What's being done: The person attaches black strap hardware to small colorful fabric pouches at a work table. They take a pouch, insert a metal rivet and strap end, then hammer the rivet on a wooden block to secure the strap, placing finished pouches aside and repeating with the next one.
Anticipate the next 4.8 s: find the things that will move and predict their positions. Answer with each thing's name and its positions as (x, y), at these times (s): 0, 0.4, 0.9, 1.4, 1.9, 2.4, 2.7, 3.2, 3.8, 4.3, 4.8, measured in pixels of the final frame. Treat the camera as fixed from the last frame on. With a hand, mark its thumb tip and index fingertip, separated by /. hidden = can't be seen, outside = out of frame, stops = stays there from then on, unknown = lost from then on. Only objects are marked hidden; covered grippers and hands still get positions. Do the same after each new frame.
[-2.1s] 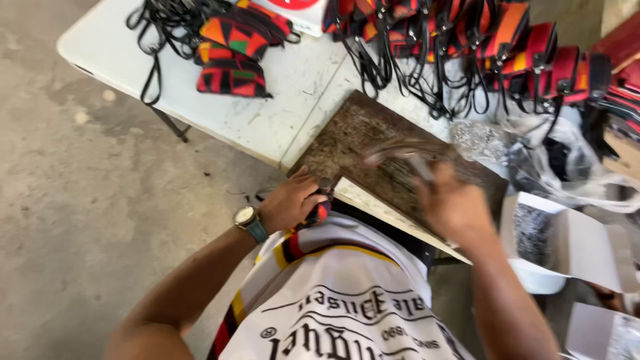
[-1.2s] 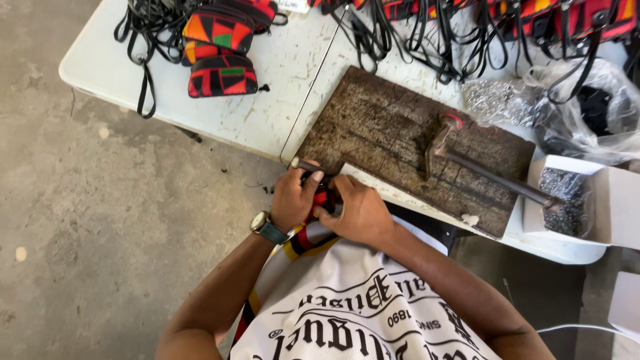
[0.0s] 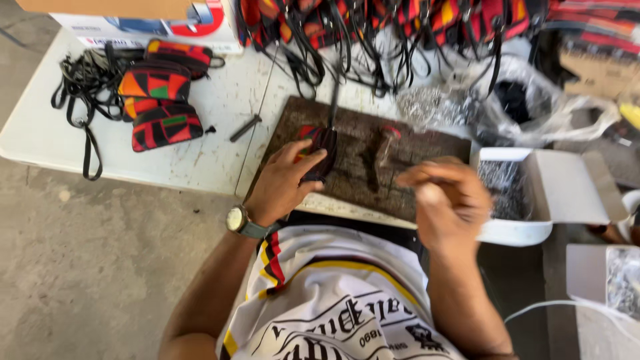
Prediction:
red patterned pouch with blue and green patches: (317, 151) (308, 161) (334, 170) (344, 163) (357, 148) (360, 146) (378, 139) (389, 132) outside outside outside
left hand: (317, 190)/(320, 154) (320, 148)/(291, 119) (346, 171)/(335, 124) (330, 150)/(312, 133) (331, 150)/(322, 128) (339, 147)/(329, 123) (365, 183)/(380, 174) (379, 181)/(368, 119) (368, 189)/(362, 169) (359, 195)/(356, 179) (283, 158)/(277, 144)
right hand: (421, 186)/(429, 166) outside/(523, 328) (373, 130)/(355, 125) (381, 125)/(385, 103) (376, 164)/(392, 132) (399, 172)/(405, 149) (430, 154)/(394, 143) (409, 165)/(414, 127) outside (565, 21)/(603, 2) unknown

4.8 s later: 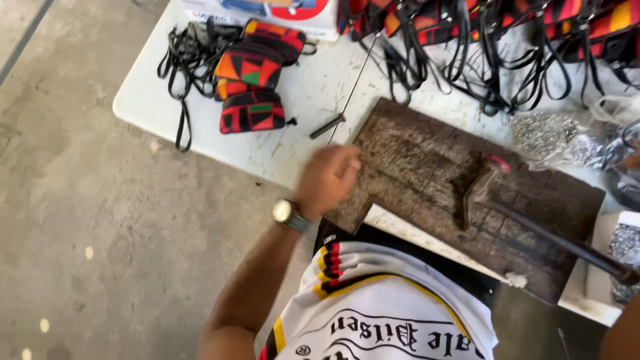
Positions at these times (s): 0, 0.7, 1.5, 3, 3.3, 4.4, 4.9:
claw hammer with dark handle: (535, 228) (535, 228) (535, 228) (503, 196) stops
red and black pouch with green patch: (252, 112) (260, 110) (406, 163) (422, 157) (418, 162) (421, 181) (417, 180)
left hand: (352, 164)/(348, 150) (263, 105)/(238, 96) (392, 169)/(383, 140) (362, 116)/(348, 99) (440, 150)/(411, 112) (428, 162)/(425, 149) (420, 165)/(410, 149)

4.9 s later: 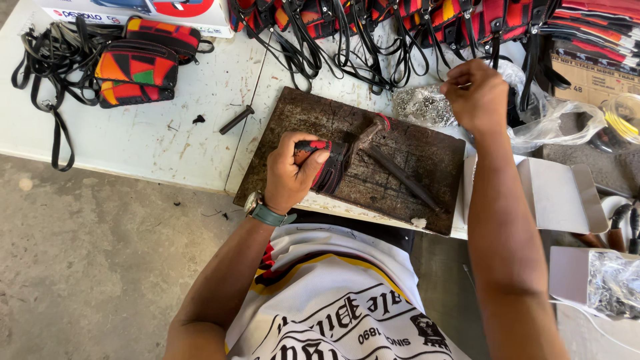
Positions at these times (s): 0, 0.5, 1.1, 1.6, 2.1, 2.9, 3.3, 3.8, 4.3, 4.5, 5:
red and black pouch with green patch: (324, 165) (350, 172) (346, 167) (338, 162) (313, 163) (321, 165) (319, 164) (312, 160) (342, 172) (340, 172) (331, 154)
left hand: (325, 151)/(314, 139) (355, 155)/(341, 146) (355, 162)/(337, 137) (342, 156)/(331, 140) (313, 150)/(308, 141) (330, 154)/(318, 139) (327, 151)/(315, 138) (311, 146)/(294, 131) (336, 166)/(325, 149) (334, 166)/(323, 149) (338, 162)/(323, 138)
right hand: (445, 85)/(452, 80) (376, 167)/(392, 157) (367, 171)/(390, 156) (368, 161)/(378, 147) (420, 99)/(424, 98) (427, 101)/(430, 95) (437, 95)/(438, 96) (420, 112)/(418, 103) (359, 162)/(369, 144) (361, 165)/(373, 148) (352, 164)/(365, 150)

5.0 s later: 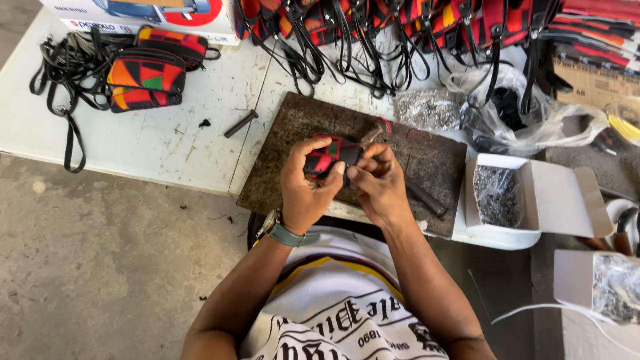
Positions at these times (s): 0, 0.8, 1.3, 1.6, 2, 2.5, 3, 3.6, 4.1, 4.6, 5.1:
red and black pouch with green patch: (333, 158) (297, 134) (292, 138) stops
bunch of black straps: (70, 72) (70, 72) (70, 72) (70, 72) (70, 72) (70, 72) (75, 79) (58, 53) (282, 75) (280, 87) (280, 87)
left hand: (339, 165)/(325, 142) (303, 155)/(300, 149) (210, 95)/(202, 91) (138, 88)/(135, 90) (94, 124)/(20, 118) (136, 106)/(84, 76) (105, 102)/(95, 94) (84, 45)/(70, 35) (277, 80)/(262, 46) (229, 76)/(229, 60) (221, 63)/(221, 64)
right hand: (354, 168)/(367, 154) (348, 168)/(349, 155) (360, 196)/(361, 191) (359, 197)/(360, 193) (363, 194)/(364, 190) (297, 177)/(294, 165) (261, 178)/(254, 166) (283, 173)/(276, 163) (312, 173)/(311, 165) (339, 178)/(338, 170) (349, 178)/(350, 171)

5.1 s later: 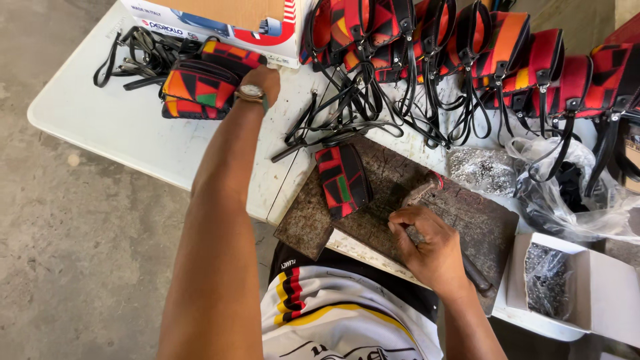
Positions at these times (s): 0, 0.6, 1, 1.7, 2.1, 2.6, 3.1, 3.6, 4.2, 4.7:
black wrist strap with metal ring: (266, 68) (378, 118) (383, 144) (443, 215) (442, 229) (448, 263) (452, 235) (452, 239) (458, 244) (443, 239)
small black leather tab: hidden hidden hidden hidden hidden hidden hidden (597, 171) (482, 215) (459, 213)
left hand: (277, 76)/(276, 76) (375, 96)/(370, 95) (360, 122)/(361, 119) (431, 203)/(440, 205) (438, 221)/(451, 210) (457, 230)/(459, 233) (441, 188)/(447, 184) (441, 194)/(444, 189) (453, 203)/(455, 197) (438, 205)/(440, 198)
right hand: (393, 225)/(396, 219) (396, 244)/(398, 239) (404, 258)/(404, 251) (485, 227)/(490, 205) (473, 229)/(483, 222) (520, 220)/(525, 218) (548, 183)/(552, 177) (588, 179)/(594, 175) (485, 214)/(492, 211) (461, 209)/(469, 205)

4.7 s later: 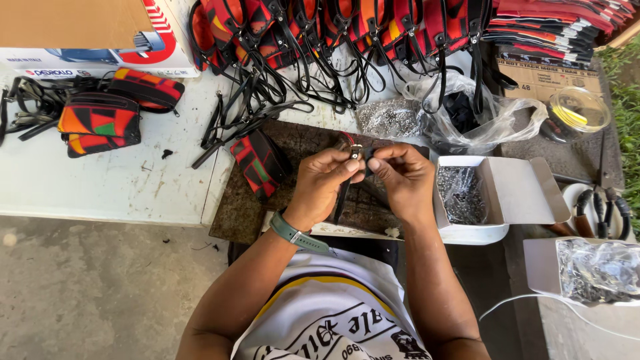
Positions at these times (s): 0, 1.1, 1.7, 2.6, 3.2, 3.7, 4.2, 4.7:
red and black pouch with green patch: (261, 164) (261, 164) (261, 164) (261, 164) (283, 148) (313, 164) (320, 172) (318, 171)
black wrist strap with metal ring: (344, 188) (340, 186) (332, 178) (345, 218) (358, 246) (355, 244) (354, 259) (345, 258)
small black leather tab: (370, 166) (363, 186) (367, 182) (357, 218) (376, 182) (340, 186) (335, 191) (328, 194)
left hand: (351, 164)/(351, 158) (350, 194)/(350, 183) (344, 187)/(346, 169) (359, 222)/(355, 208) (289, 161)/(277, 167) (316, 175)/(305, 191) (325, 191)/(320, 199) (319, 188)/(318, 194)
right hand: (370, 162)/(376, 156) (356, 188)/(362, 186) (361, 194)/(375, 183) (363, 222)/(364, 214) (382, 184)/(383, 181) (347, 190)/(353, 185) (339, 193)/(356, 191) (331, 198)/(344, 189)

